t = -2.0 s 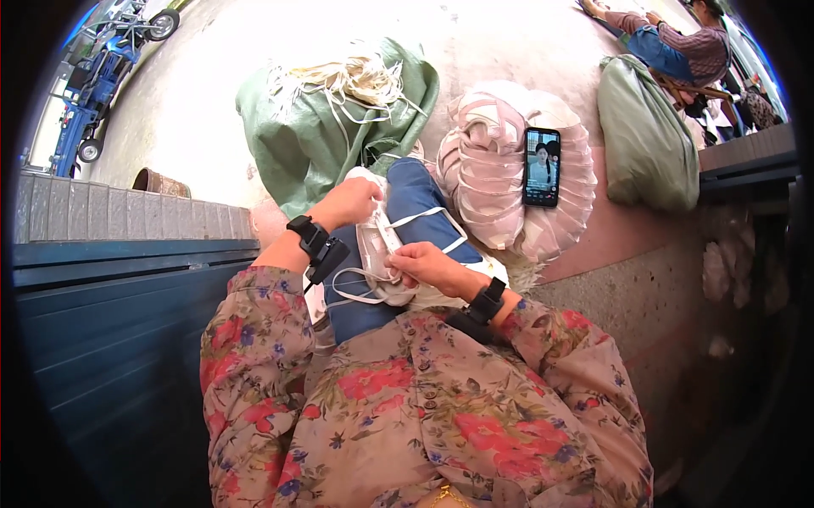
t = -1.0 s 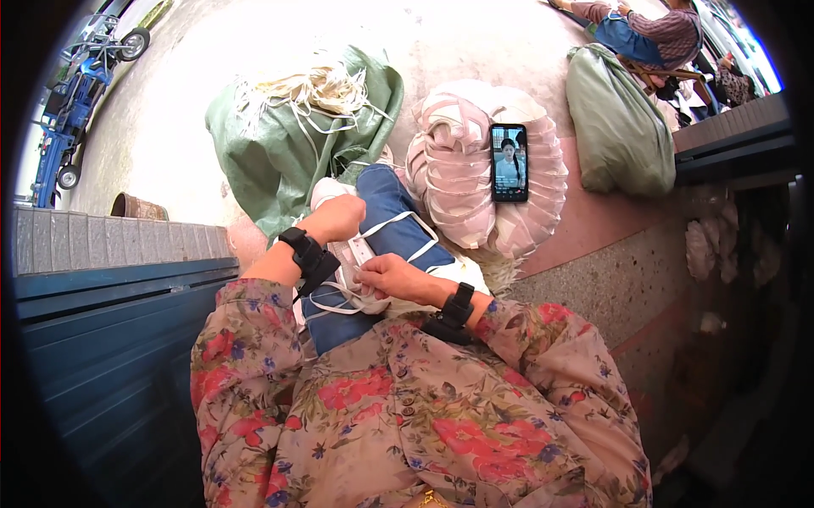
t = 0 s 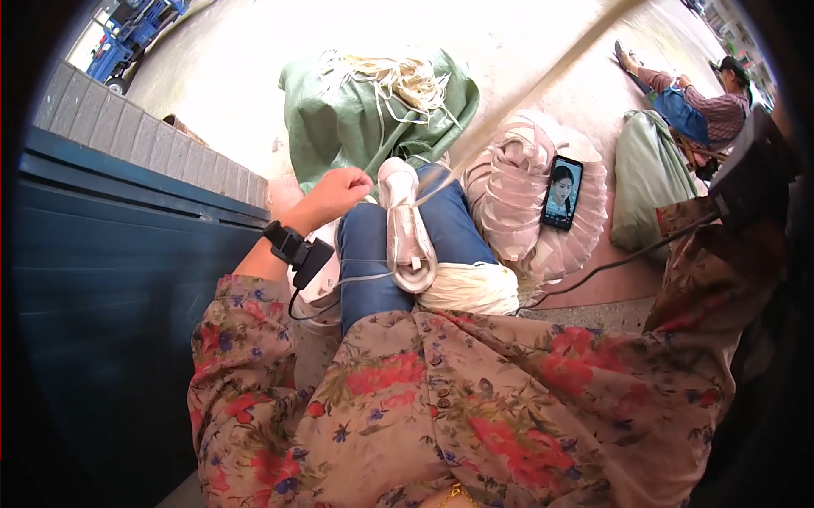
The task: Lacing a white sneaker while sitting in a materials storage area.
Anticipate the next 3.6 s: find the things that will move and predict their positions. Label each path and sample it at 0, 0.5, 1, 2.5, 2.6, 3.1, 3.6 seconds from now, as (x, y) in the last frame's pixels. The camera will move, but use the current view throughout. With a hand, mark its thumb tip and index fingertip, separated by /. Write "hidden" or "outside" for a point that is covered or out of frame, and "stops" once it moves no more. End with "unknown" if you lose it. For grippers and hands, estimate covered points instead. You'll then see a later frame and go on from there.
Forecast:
white shoelace: (433, 186) (434, 160) (388, 200) (401, 213) stops
left hand: (367, 190)/(367, 190) (433, 183)/(439, 181) (183, 176)/(181, 189) (374, 222)/(373, 225) (375, 220)/(373, 223) (380, 219)/(378, 220) (385, 220)/(380, 227)

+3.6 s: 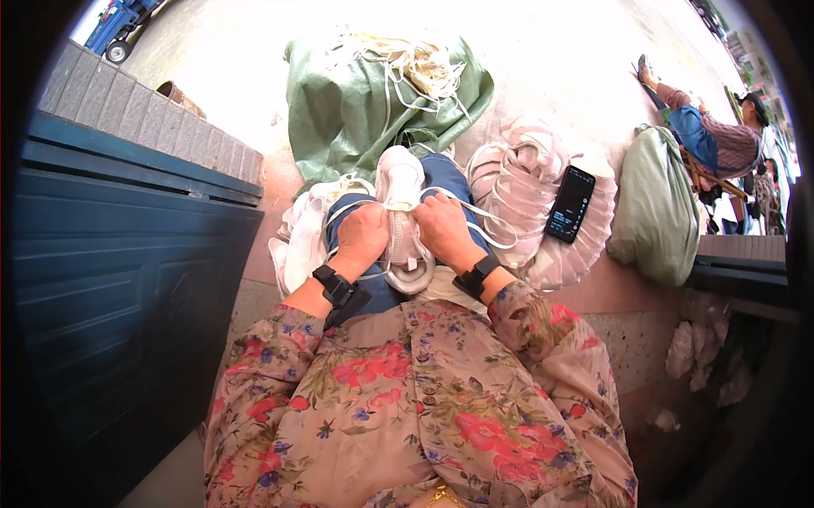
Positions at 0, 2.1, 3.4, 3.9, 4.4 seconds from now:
white shoelace: (402, 206) (412, 213) (430, 190) (429, 193) hidden
left hand: (384, 213)/(378, 220) (378, 229)/(381, 215) (419, 185)/(420, 173) (416, 184)/(415, 170) (395, 189)/(398, 179)
right hand: (425, 220)/(421, 221) (510, 266)/(505, 283) (412, 223)/(413, 212) (418, 224)/(413, 217) unknown

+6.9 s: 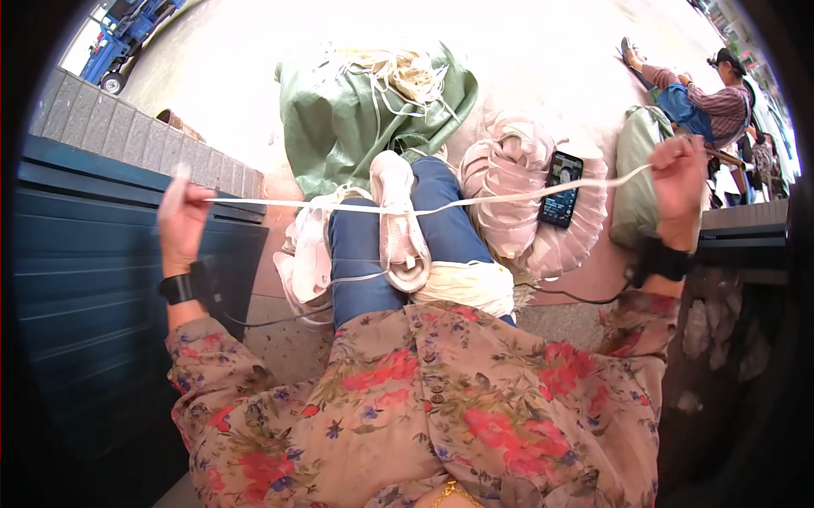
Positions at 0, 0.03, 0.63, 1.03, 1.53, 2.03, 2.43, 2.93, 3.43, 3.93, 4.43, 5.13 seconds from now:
left hand: (185, 178)/(195, 182) (162, 179)/(173, 181) (363, 232)/(369, 230) (372, 232)/(371, 232) (370, 224)/(369, 227) (389, 234)/(376, 237) (379, 237)/(378, 230) (389, 234)/(388, 230) (384, 207)/(381, 195) (395, 235)/(388, 232) stops
right hand: (682, 132)/(677, 146) (666, 137)/(659, 150) (422, 219)/(427, 224) (417, 227)/(417, 227) (417, 221)/(418, 221) (404, 234)/(415, 229) (420, 230)/(417, 216) (413, 232)/(413, 233) (420, 225)/(420, 227) (432, 183)/(429, 183) (414, 219)/(419, 213) (422, 243)/(416, 231)

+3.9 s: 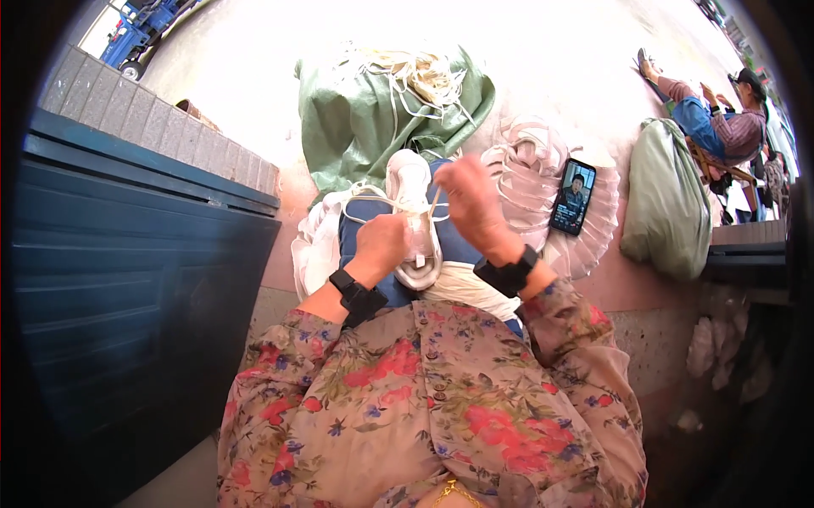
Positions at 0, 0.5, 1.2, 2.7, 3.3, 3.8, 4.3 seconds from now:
left hand: (407, 233)/(401, 231) (403, 231)/(400, 232) (405, 230)/(399, 232) (420, 229)/(416, 225) (401, 241)/(399, 238) stops
right hand: (445, 183)/(443, 182) (427, 218)/(431, 212) (433, 243)/(428, 231) (432, 215)/(435, 204) (432, 236)/(429, 238) stops

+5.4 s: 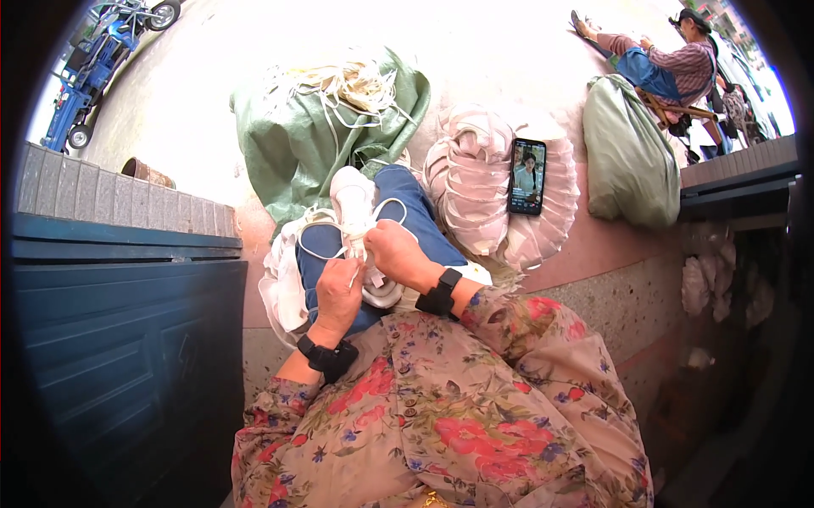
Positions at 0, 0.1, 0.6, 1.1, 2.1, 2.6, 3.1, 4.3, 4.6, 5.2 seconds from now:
white shoelace: (356, 232) (356, 232) (354, 231) (358, 227) (357, 231) (366, 240) (358, 242) (356, 247) (351, 249) (358, 245)
left hand: (365, 268)/(362, 265) (364, 268)/(361, 265) (358, 264)/(357, 257) (351, 244)/(352, 226) (338, 262)/(339, 255) (222, 309)/(221, 310) (195, 254)/(201, 246) (182, 346)/(182, 337) (163, 381)/(163, 371) (309, 252)/(299, 231)
right hand: (372, 245)/(373, 247) (374, 246)/(371, 243) (365, 253)/(359, 241) (371, 242)/(369, 237) (367, 237)/(362, 229) (495, 250)/(490, 245) (414, 213)/(414, 203) (382, 221)/(380, 218) (371, 226)/(370, 223) (385, 254)/(391, 253)

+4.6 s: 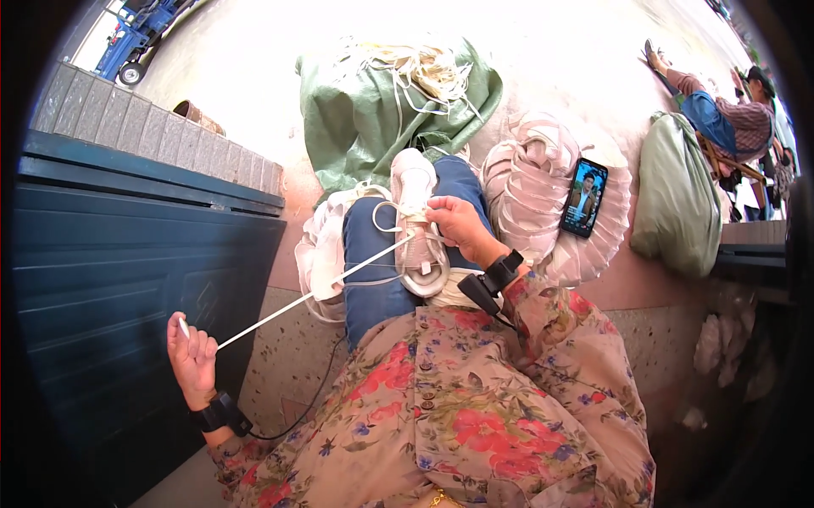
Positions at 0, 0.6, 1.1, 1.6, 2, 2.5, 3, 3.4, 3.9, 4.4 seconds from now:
white shoelace: (404, 231) (410, 229) (415, 230) (419, 230) (421, 231) (413, 226) stops
left hand: (178, 325)/(181, 315) (360, 226)/(352, 203) (380, 206)/(378, 229) (397, 212)/(397, 217) (393, 234)/(389, 241) (385, 242)/(378, 231) (389, 234)/(376, 234) (402, 223)/(404, 220) (402, 224)/(393, 220) (398, 213)/(403, 206)
right hand: (427, 213)/(425, 210) (435, 243)/(439, 244) (451, 251)/(457, 255) (535, 278)/(539, 280) (528, 255)/(533, 243) (445, 235)/(443, 216) (442, 239)/(442, 229) (441, 233)/(449, 235) (436, 232)/(439, 230) (440, 234)/(442, 232)

